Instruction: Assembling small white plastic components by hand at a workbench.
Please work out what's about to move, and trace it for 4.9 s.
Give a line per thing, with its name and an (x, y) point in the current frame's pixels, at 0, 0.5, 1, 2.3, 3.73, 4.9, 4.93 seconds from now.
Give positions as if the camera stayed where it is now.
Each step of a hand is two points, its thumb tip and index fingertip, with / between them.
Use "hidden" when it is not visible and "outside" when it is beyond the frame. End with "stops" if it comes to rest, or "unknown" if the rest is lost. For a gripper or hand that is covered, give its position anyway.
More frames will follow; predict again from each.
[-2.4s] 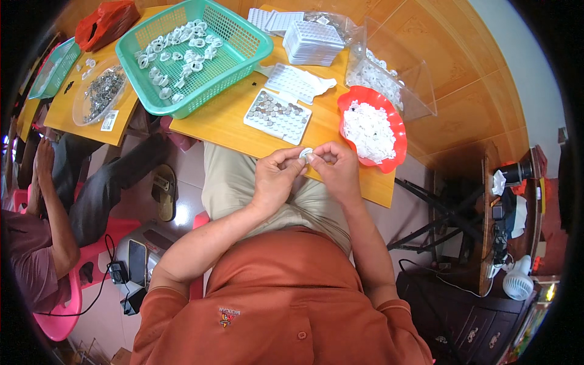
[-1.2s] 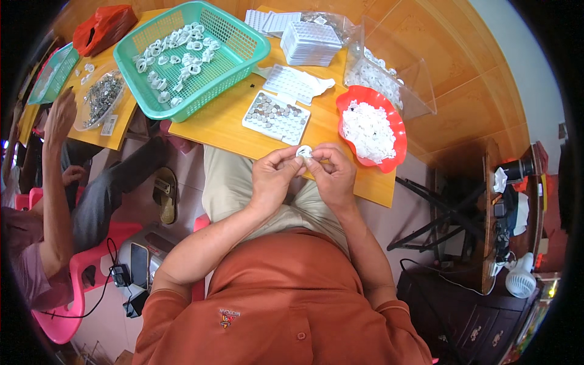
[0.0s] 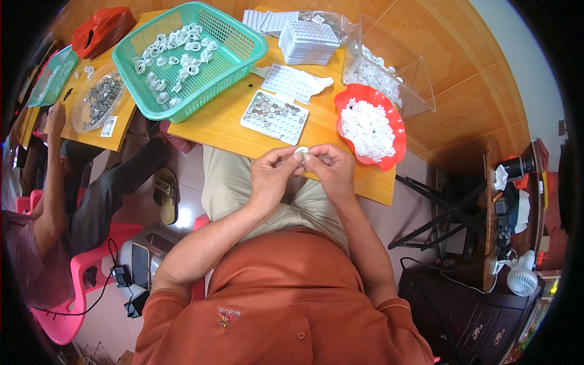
round white plastic housing: (301, 152) (303, 153) (302, 153) (302, 152) (306, 156) (276, 130) (277, 130)
small white plastic cover: (305, 156) (305, 155) (304, 157) (305, 154) (309, 158) (334, 178) (334, 178)
left hand: (298, 157)/(299, 149) (299, 156)/(300, 149) (298, 156)/(300, 150) (293, 153)/(298, 147) (301, 162)/(303, 152) (269, 133)/(269, 124) (270, 133)/(270, 124)
right hand: (308, 155)/(309, 153) (308, 156)/(309, 153) (309, 156)/(310, 153) (306, 162)/(311, 151) (311, 163)/(315, 152) (342, 172)/(346, 168) (343, 176)/(347, 171)

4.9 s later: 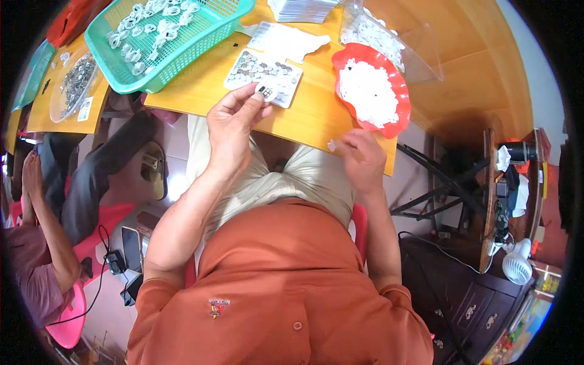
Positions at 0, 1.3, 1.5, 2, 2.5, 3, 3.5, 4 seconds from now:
round white plastic housing: (266, 91) (297, 116) (298, 116) (301, 120) stops
small white plastic cover: (332, 145) (321, 130) (322, 123) (314, 121) (308, 125) (307, 125) (307, 127) (311, 129)
left hand: (258, 95)/(257, 86) (288, 120)/(291, 109) (289, 121)/(292, 110) (292, 124)/(295, 113) (296, 126)/(298, 116) stops
right hand: (341, 142)/(346, 137) (320, 134)/(320, 124) (322, 128)/(320, 117) (320, 123)/(316, 117) (317, 124)/(313, 120) (314, 124)/(312, 120) (315, 128)/(312, 121) (315, 132)/(312, 122)

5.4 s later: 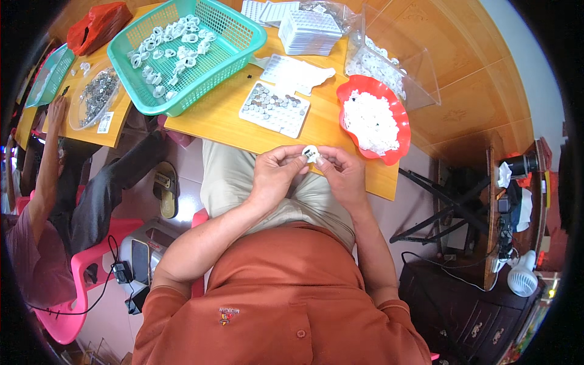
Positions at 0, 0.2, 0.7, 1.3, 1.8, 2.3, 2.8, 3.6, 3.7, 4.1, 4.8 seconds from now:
round white plastic housing: (310, 153) (310, 152) (311, 153) (312, 153) (311, 155) (311, 157) (313, 160) (375, 99) (401, 66) hidden hidden
right hand: (320, 159)/(318, 154) (321, 160)/(318, 154) (320, 155)/(318, 151) (320, 158)/(318, 156) (319, 159)/(318, 156) (318, 161)/(318, 161) (318, 162)/(317, 158) (382, 102)/(380, 96) (406, 72)/(405, 69) (371, 67)/(369, 63) (314, 101)/(311, 97)

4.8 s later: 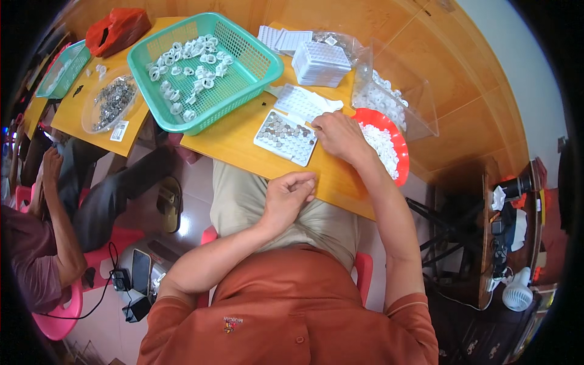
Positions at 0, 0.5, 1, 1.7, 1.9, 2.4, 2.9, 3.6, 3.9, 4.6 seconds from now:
round white plastic housing: hidden hidden hidden hidden (212, 83) (222, 76) (283, 131) (292, 154) stops
left hand: (311, 181)/(315, 176) (310, 180)/(314, 175) (310, 182)/(313, 176) (315, 178)/(318, 172) (317, 180)/(321, 173) (315, 176)/(318, 169) (265, 143)/(272, 134) (291, 159)/(288, 146) stops
right hand: (323, 132)/(320, 128) (352, 121)/(351, 117) (360, 143)/(360, 137) (225, 81)/(223, 74) (220, 85)/(209, 78) (227, 84)/(226, 72) (285, 143)/(284, 119) (324, 138)/(320, 127) (323, 137)/(322, 131) (319, 136)/(319, 134)

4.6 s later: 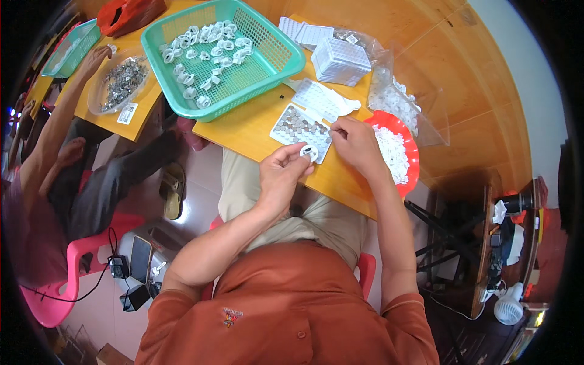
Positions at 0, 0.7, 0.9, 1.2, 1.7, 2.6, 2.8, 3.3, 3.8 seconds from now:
round white plastic housing: (309, 152) (309, 154) (308, 156) (311, 158) (314, 158) (318, 161) stops
silver button cell battery: hidden hidden hidden (313, 161) (315, 163) (320, 166) (320, 167) (322, 169) hidden
left hand: (307, 157)/(306, 146) (308, 160)/(307, 150) (307, 162)/(307, 152) (310, 164)/(311, 154) (312, 164)/(311, 154) (315, 165)/(314, 155) stops
right hand: (336, 135)/(336, 132) (318, 160)/(318, 158) (317, 160)/(316, 159) (319, 164)/(320, 158) (321, 166)/(321, 164) (327, 168)/(329, 163) (328, 169)/(330, 163) (331, 169)/(333, 164) (326, 170)/(325, 161)

